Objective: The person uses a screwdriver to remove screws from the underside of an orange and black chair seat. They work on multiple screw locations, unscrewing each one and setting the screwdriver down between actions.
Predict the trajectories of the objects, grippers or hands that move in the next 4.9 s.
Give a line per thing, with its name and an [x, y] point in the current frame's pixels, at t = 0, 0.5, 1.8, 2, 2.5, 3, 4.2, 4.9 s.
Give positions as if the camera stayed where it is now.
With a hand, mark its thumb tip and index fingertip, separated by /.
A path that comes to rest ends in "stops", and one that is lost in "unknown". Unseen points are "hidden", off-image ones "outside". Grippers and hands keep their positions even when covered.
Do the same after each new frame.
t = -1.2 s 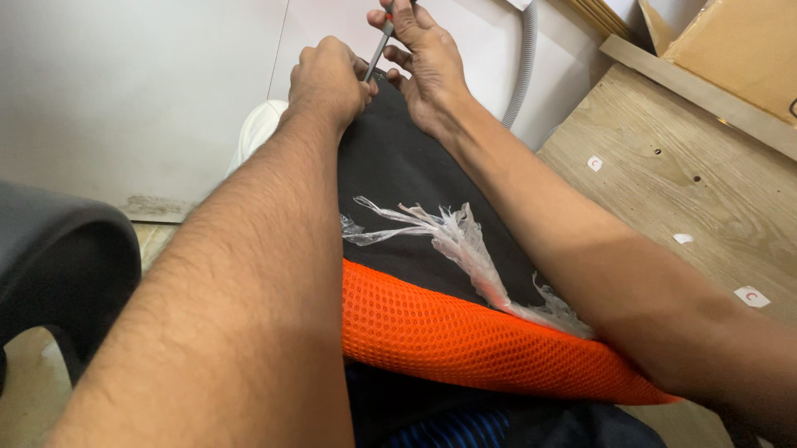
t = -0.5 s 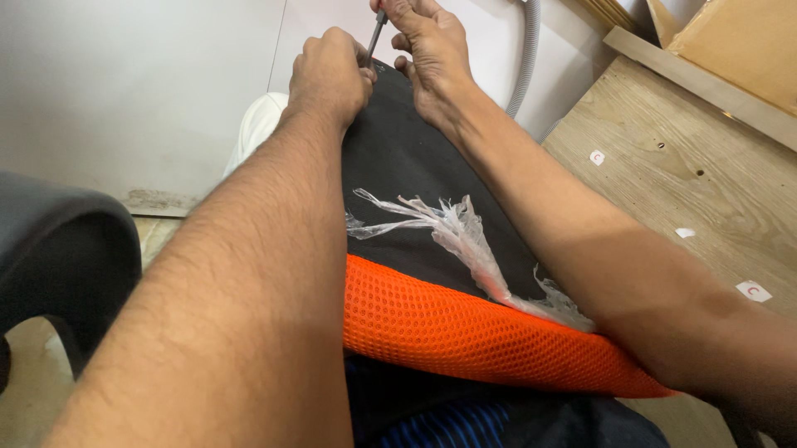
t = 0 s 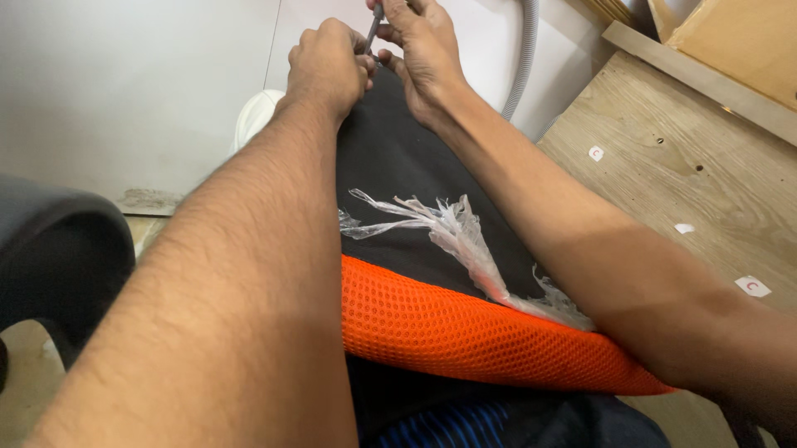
left hand: [367, 62]/[370, 67] [362, 69]/[368, 64] [369, 73]/[362, 61] [362, 69]/[367, 76] [358, 71]/[367, 83] [357, 71]/[364, 79] [357, 84]/[354, 70] [359, 67]/[357, 60]
right hand: outside/[386, 4] outside/[386, 5] [387, 2]/[391, 12] [386, 2]/[394, 1] outside outside unknown

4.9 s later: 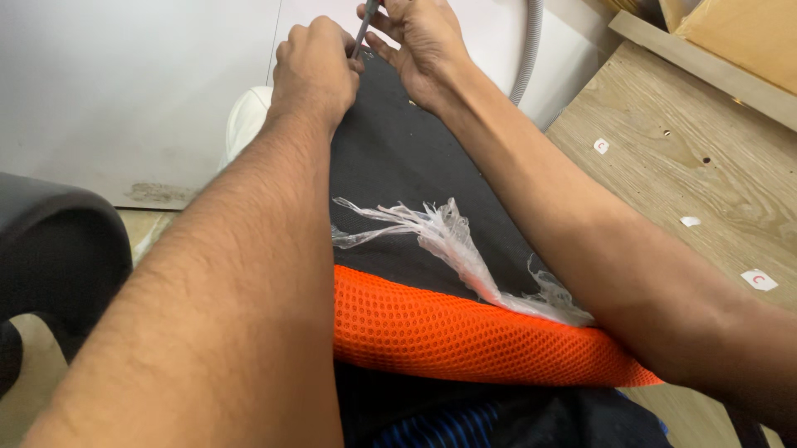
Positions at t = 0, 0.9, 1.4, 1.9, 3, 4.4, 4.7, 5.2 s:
red and black screwdriver: [371, 7] outside outside outside outside outside outside outside
right hand: [380, 3]/[388, 6] outside outside outside outside outside outside outside

